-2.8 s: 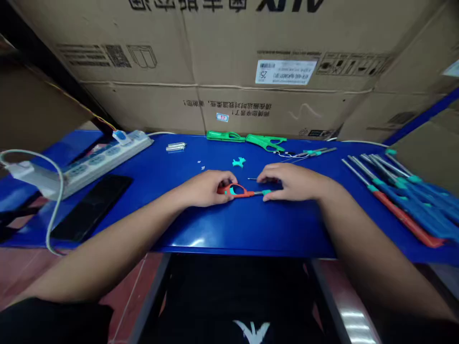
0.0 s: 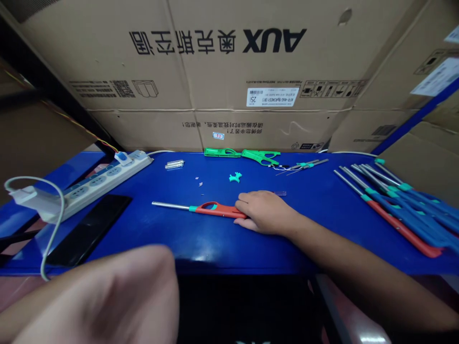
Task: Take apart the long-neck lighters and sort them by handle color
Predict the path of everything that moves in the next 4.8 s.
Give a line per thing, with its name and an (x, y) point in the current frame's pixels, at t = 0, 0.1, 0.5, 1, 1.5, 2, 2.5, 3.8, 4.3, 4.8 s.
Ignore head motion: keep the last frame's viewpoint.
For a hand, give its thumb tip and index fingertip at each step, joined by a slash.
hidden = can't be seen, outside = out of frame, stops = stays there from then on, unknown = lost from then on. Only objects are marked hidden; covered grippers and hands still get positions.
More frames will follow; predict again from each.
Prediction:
orange long-neck lighter: (214, 209) (221, 210) (215, 212) (215, 212) (215, 212) (226, 212) stops
right hand: (236, 222)/(241, 213) (237, 223)/(242, 212) (248, 201)/(250, 196) (233, 203)/(233, 199) (238, 193)/(233, 194) (245, 214)/(244, 217) (249, 211)/(243, 214) (249, 210)/(247, 212) (245, 212)/(244, 214) (249, 214)/(243, 215)

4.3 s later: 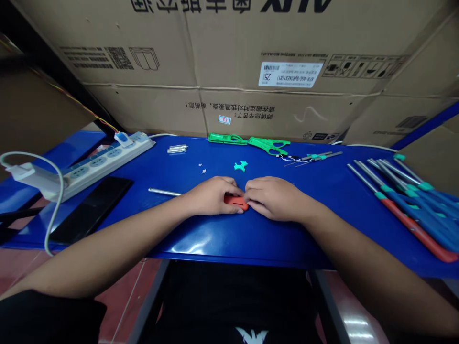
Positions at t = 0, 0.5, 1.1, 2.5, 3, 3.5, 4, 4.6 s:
small screwdriver: hidden hidden (267, 184) (259, 176) (260, 177) (260, 176) (255, 181) (250, 185)
left hand: (242, 212)/(246, 201) (242, 213)/(247, 201) (241, 208)/(244, 197) (243, 209)/(247, 198) (243, 209)/(247, 198) (243, 209)/(247, 198) (245, 208)/(247, 198) (251, 197)/(249, 206)
right hand: (249, 203)/(248, 204) (254, 205)/(247, 206) (266, 192)/(261, 186) (261, 171)/(254, 151) (261, 175)/(252, 150) (261, 176)/(251, 152) (233, 185)/(257, 182) (244, 170)/(265, 176)

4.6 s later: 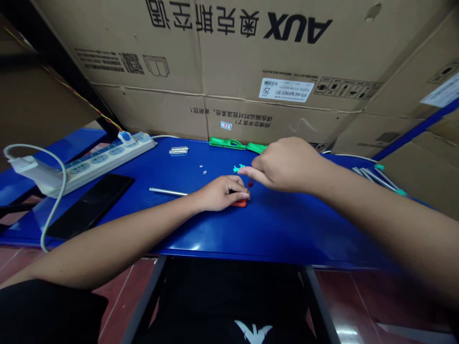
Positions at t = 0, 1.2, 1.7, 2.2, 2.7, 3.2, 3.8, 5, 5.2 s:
orange long-neck lighter: (237, 203) (235, 203) (234, 200) (238, 203) (234, 200) (217, 197) (228, 180) (243, 158) (244, 160)
small screwdriver: (250, 185) (250, 182) hidden hidden hidden (264, 173) (259, 177) hidden hidden
left hand: (250, 197)/(248, 205) (247, 199)/(246, 204) (242, 211)/(247, 200) (249, 200)/(245, 208) (244, 212)/(248, 201) (211, 212)/(220, 190) (225, 185)/(230, 174) (245, 239)/(239, 231) (244, 239)/(238, 231)
right hand: (245, 171)/(264, 178) (251, 184)/(249, 179) (238, 181)/(260, 181) (243, 182)/(263, 186) (245, 189)/(254, 188) (264, 163)/(275, 174) (249, 187)/(246, 175) (248, 170)/(241, 167) (247, 174)/(241, 169)

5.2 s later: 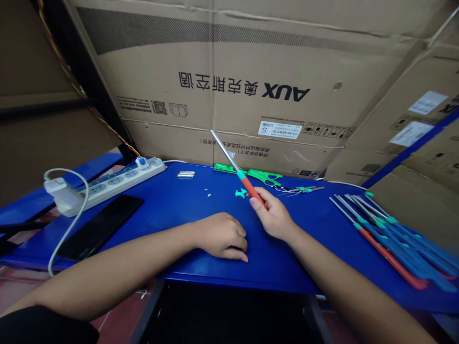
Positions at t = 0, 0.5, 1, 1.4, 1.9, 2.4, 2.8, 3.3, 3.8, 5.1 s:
orange long-neck lighter: (248, 186) (326, 222) (396, 242) (417, 239) (411, 240) stops
green handle shell half: (227, 169) (227, 169) (227, 169) (227, 169) (227, 169) (230, 169) (233, 170) (252, 232) (252, 233) (240, 219)
metal lighter neck with wires: (300, 188) (300, 188) (300, 188) (300, 188) (300, 188) (300, 188) (303, 190) (306, 191) (309, 193) (271, 233)
left hand: (247, 263)/(241, 255) (247, 258)/(245, 252) (248, 254)/(248, 249) (247, 254)/(247, 249) (196, 171)/(194, 169) (215, 171)/(215, 168) (218, 170)/(217, 170) (231, 222)/(231, 223) (231, 223)/(231, 223) (224, 224)/(221, 220)
right hand: (250, 199)/(244, 194) (331, 237)/(330, 223) (406, 249)/(408, 243) (419, 245)/(423, 244) (330, 182)/(327, 178) (263, 180)/(265, 179) (272, 176)/(270, 174) (304, 194)/(298, 189) (300, 195)/(299, 195) (260, 240)/(259, 238)

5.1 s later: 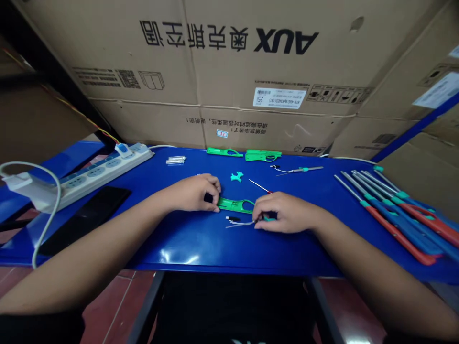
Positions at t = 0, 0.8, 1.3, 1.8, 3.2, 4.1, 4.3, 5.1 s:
green handle shell half: (235, 204) (227, 204) (229, 206) (232, 209) (242, 209) (246, 208) (248, 208) (253, 211)
metal lighter neck with wires: (268, 219) (244, 214) (247, 208) (249, 209) (269, 209) (274, 209) stops
left hand: (219, 211)/(215, 207) (230, 211)/(231, 209) (230, 207)/(234, 204) (232, 207)/(236, 206) (229, 209)/(240, 215) (243, 207)/(249, 207) (256, 216)/(258, 210) (258, 211)/(259, 212)
right hand: (257, 226)/(257, 224) (241, 214)/(235, 215) (243, 207)/(235, 207) (245, 209)/(236, 210) (266, 212)/(260, 215) (269, 214)/(265, 212) (269, 210)/(263, 212) (265, 209)/(265, 217)

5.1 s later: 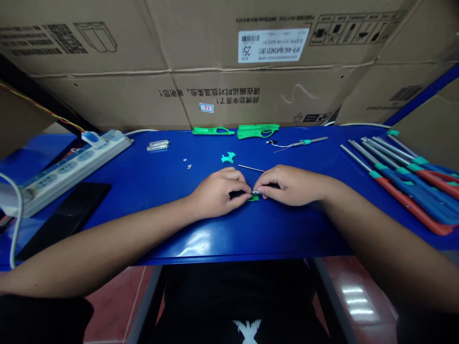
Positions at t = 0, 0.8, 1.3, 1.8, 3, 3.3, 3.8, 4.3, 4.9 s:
green handle shell half: (245, 196) (241, 195) (238, 196) (233, 195) (233, 206) (233, 206) (233, 203) (232, 202) (225, 193)
metal lighter neck with wires: (268, 192) (268, 195) (265, 197) (266, 195) (251, 205) (252, 205) (256, 206) (258, 204) (266, 191)
left hand: (251, 196)/(253, 195) (244, 190)/(245, 189) (248, 199)/(248, 193) (227, 199)/(231, 199) (230, 209)/(236, 206) (230, 209)/(235, 210) (226, 215)/(233, 215) (223, 212)/(231, 209) (222, 169)/(223, 163)
right hand: (259, 192)/(260, 201) (261, 198)/(255, 200) (257, 202)/(256, 201) (257, 200)/(255, 197) (246, 207)/(237, 207) (247, 208)/(238, 209) (250, 207)/(247, 213) (248, 204)/(250, 209) (253, 172)/(249, 168)

